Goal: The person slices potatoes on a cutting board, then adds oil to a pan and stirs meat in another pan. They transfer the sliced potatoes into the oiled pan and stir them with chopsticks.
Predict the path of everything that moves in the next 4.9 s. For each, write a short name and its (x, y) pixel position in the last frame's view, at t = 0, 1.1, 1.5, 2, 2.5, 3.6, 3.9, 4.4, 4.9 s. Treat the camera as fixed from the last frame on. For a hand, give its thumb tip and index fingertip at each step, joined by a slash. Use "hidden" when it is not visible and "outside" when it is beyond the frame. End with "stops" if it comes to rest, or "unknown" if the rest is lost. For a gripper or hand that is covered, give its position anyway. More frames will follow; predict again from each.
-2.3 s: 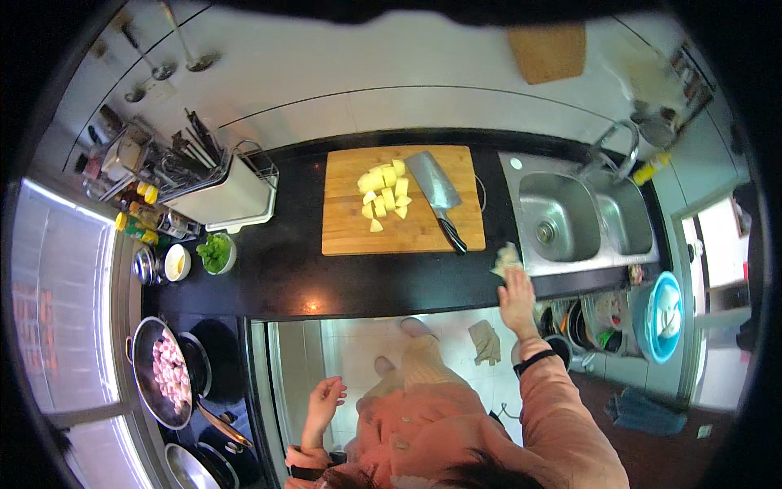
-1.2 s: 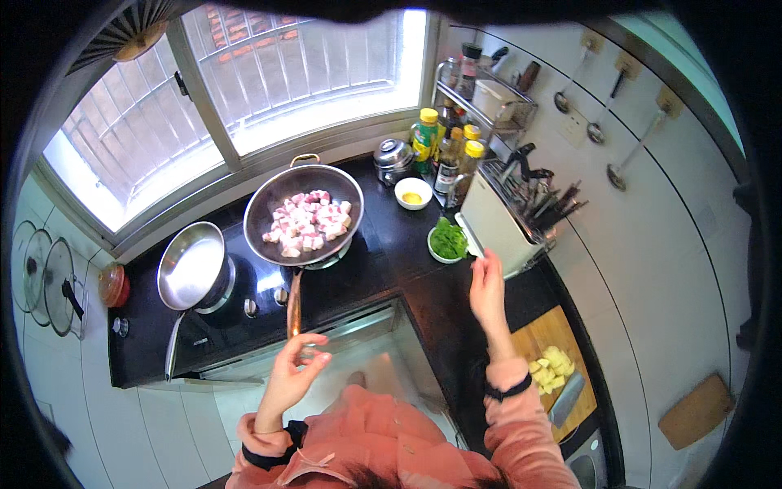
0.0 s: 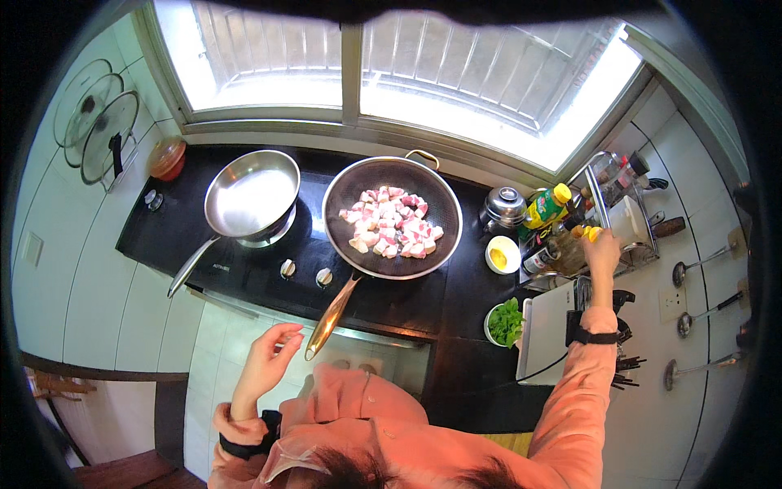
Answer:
oil bottle with yellow cap: (571, 253) (260, 252) (268, 235) (256, 229) (241, 243) (268, 273) (321, 291) (573, 241) (564, 259)
left hand: (299, 340)/(301, 328) (268, 254)/(283, 257) (276, 216)/(299, 220) (271, 212)/(292, 213) (264, 230)/(283, 233) (295, 313)/(305, 292) (335, 328)/(346, 304) (300, 289)/(303, 266) (250, 329)/(249, 315)
right hand: (585, 238)/(604, 235) (270, 194)/(293, 204) (269, 235)/(292, 215) (260, 228)/(284, 209) (249, 249)/(279, 226) (308, 242)/(354, 222) (358, 261)/(375, 232) (579, 242)/(594, 209) (584, 255)/(588, 236)

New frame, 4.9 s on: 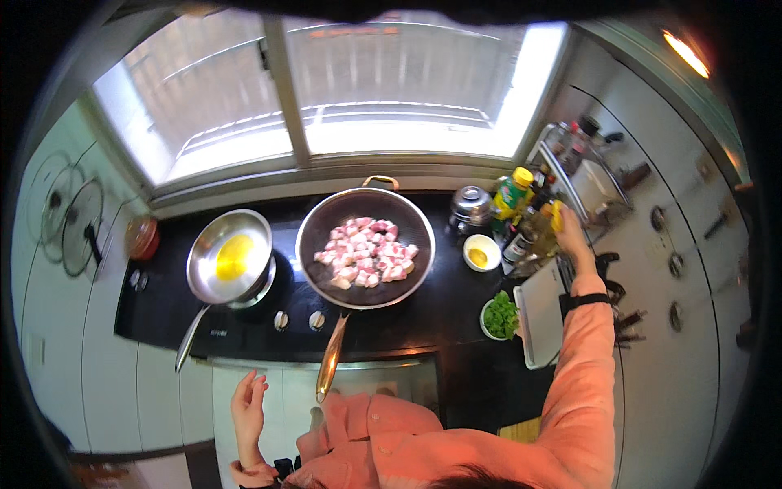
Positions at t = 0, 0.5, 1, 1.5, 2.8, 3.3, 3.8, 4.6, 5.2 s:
oil bottle with yellow cap: (539, 241) (528, 255) stops
stainless steel frying pan: (230, 257) (230, 257) (229, 259) (230, 264) (211, 275) (215, 268) (209, 229) (188, 297) (184, 317)
left hand: (259, 385)/(256, 372) (192, 372)/(172, 364) (224, 347)/(221, 355) (243, 357)/(241, 352) (215, 372)/(215, 375) (215, 377)/(217, 374) (212, 370)/(211, 347) (172, 377)/(174, 374) (168, 387)/(163, 388)
right hand: (560, 230)/(559, 210) (548, 233)/(553, 227) (250, 385)/(255, 364) (223, 348)/(232, 352) (197, 353)/(204, 360) (206, 354)/(215, 359) (188, 350)/(200, 343) (156, 347)/(157, 366) (153, 358)/(156, 379)

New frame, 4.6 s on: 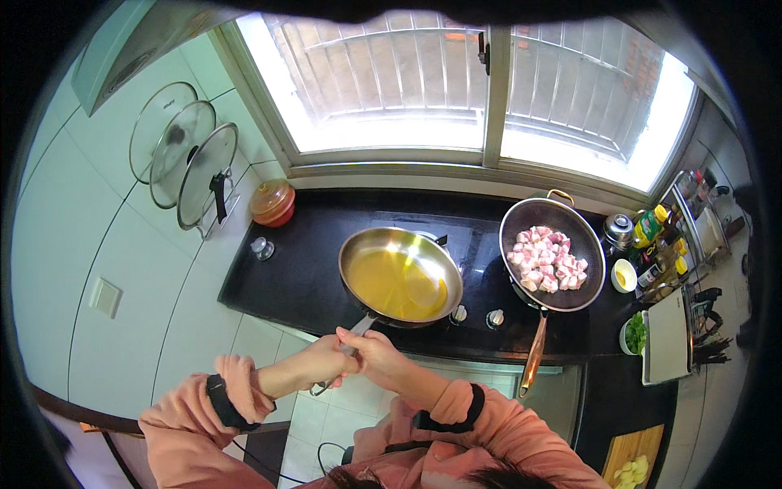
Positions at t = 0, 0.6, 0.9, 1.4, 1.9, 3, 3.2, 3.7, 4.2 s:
stainless steel frying pan: (400, 275) (412, 296) (421, 276) (426, 187) (409, 231) (418, 266) (416, 255) (414, 246) (415, 245)
left hand: (359, 367)/(357, 364) (372, 381)/(362, 382) (377, 391)/(372, 390) (414, 350)/(409, 329) (374, 359)/(367, 340) (376, 366)/(375, 362) (392, 358)/(390, 354) (403, 347)/(396, 341) (460, 353)/(459, 333)
right hand: (342, 328)/(335, 352) (349, 344)/(342, 370) (352, 360)/(352, 377) (382, 327)/(391, 319) (357, 338)/(360, 332) (357, 339)/(354, 352) (369, 334)/(370, 344) (423, 370)/(415, 339) unknown

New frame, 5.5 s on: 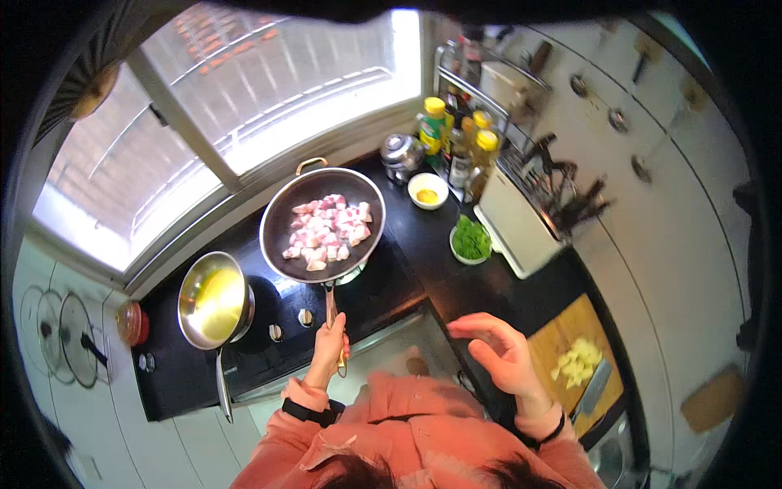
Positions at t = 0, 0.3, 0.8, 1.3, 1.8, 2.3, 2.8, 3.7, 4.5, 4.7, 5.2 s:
wooden spatula: hidden hidden hidden hidden hidden hidden outside (360, 257) (305, 261) (303, 277) (301, 288)
left hand: (341, 316)/(343, 330) (317, 319)/(334, 331) (322, 323)/(336, 337) (434, 377)/(438, 384) (435, 408)/(446, 417) (467, 457)/(459, 452) (524, 472)/(526, 485) (352, 328)/(317, 311) (353, 329)/(348, 331) (352, 331)/(348, 334) (352, 331)/(340, 314)
right hand: (469, 346)/(460, 328) outside unknown

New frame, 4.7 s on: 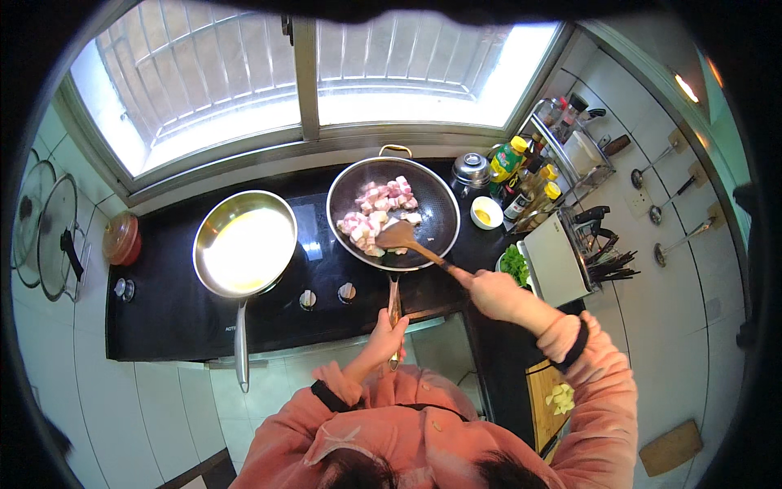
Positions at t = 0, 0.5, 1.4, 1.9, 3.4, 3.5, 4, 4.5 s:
wooden spatula: (424, 252) (423, 262) (414, 246) (421, 256) (435, 238) (418, 236) (406, 237) (423, 242)
left hand: (408, 319)/(398, 321) (409, 319)/(394, 299) (404, 321)/(392, 301) unknown
right hand: (478, 291)/(453, 266) (470, 292)/(448, 270) (461, 290)/(445, 264) (467, 306)/(453, 276) (460, 281)/(452, 260) (443, 283)/(433, 260) (434, 285)/(426, 256) (461, 284)/(442, 259)

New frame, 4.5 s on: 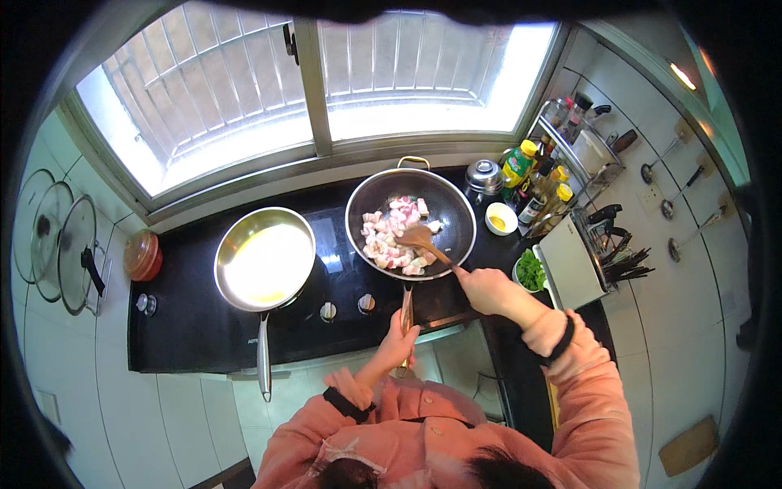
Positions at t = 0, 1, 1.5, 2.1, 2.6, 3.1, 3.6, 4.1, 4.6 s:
wooden spatula: (436, 253) (431, 247) (415, 239) (448, 269) (444, 263) (443, 248) (443, 247) (445, 235) (451, 243)
right hand: (477, 292)/(457, 268) (469, 279)/(456, 263) (449, 279)/(434, 257) (493, 303)/(474, 282) (484, 303)/(471, 274) (482, 287)/(468, 265) (469, 287)/(460, 263) (463, 275)/(456, 253) (485, 276)/(474, 257)

